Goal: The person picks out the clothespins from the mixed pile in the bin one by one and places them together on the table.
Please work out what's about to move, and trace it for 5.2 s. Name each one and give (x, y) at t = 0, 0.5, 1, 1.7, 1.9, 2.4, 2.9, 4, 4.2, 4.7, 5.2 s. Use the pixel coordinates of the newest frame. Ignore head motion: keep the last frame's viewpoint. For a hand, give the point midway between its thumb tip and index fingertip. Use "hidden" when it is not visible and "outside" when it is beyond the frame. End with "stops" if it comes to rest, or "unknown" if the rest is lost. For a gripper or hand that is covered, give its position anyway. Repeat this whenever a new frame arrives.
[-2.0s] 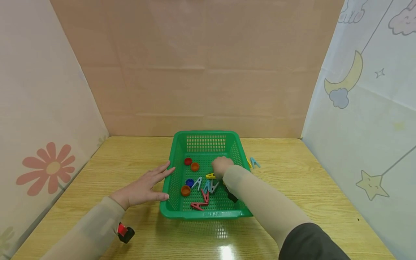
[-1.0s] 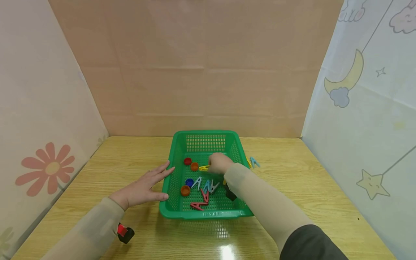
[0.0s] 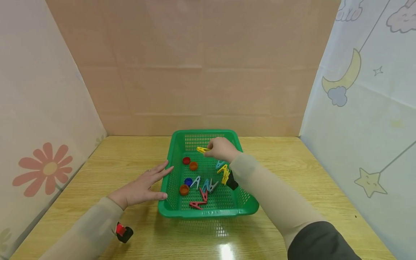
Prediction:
yellow clothespin: (202, 150) (218, 139) (243, 134) (259, 149) (259, 151) (260, 154) (261, 157) (259, 158) stops
right hand: (208, 155) (224, 141) (249, 138) (265, 155) (266, 156) (266, 160) (267, 163) (266, 165) (266, 165) (265, 165) (268, 160)

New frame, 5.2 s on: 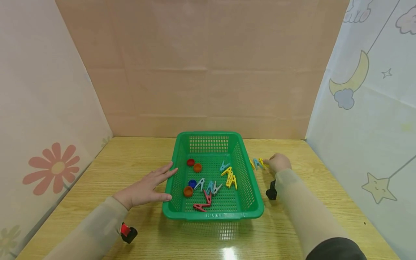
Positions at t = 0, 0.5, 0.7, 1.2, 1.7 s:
right hand: (272, 163) (271, 154) (270, 149) (262, 137) unknown

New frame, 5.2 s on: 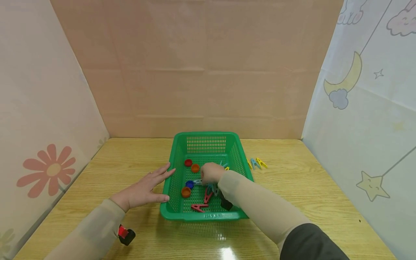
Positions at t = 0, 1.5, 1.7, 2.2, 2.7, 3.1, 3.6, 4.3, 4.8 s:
light blue clothespin: (198, 182) (194, 166) (194, 163) (200, 150) (211, 145) (220, 142) (233, 138) (250, 140) (255, 145)
right hand: (207, 184) (200, 170) (199, 167) (205, 154) (217, 148) (226, 145) (240, 141) (257, 145) (263, 149)

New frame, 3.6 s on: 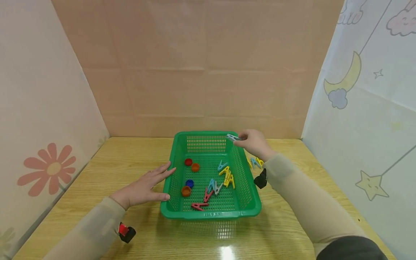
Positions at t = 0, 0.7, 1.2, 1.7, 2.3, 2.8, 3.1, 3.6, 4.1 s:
light blue clothespin: (233, 138) (250, 139) (255, 144) (261, 148) (266, 153) (268, 157) (267, 159) stops
right hand: (239, 141) (257, 144) (262, 148) (268, 153) (273, 158) (275, 162) stops

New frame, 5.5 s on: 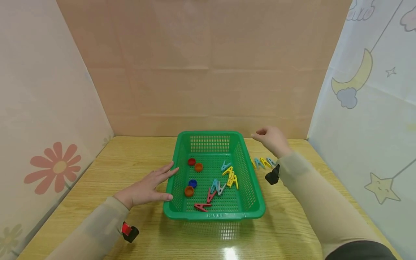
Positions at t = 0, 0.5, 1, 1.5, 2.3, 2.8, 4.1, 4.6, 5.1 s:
red clothespin: (202, 207) (202, 207) (202, 207) (200, 207) (201, 201) (198, 201) (191, 191) (195, 168) (220, 149)
right hand: (258, 135) (222, 139) (205, 174) (201, 205) (204, 197) (206, 205) (198, 193) (203, 172) (228, 153)

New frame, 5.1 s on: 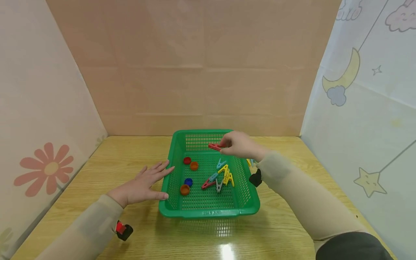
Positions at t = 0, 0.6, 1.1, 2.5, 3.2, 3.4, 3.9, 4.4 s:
red clothespin: (215, 147) (246, 137) (264, 143) (273, 158) stops
right hand: (223, 151) (253, 142) (271, 149) (280, 166) (278, 168) (279, 168) (280, 155) (265, 142)

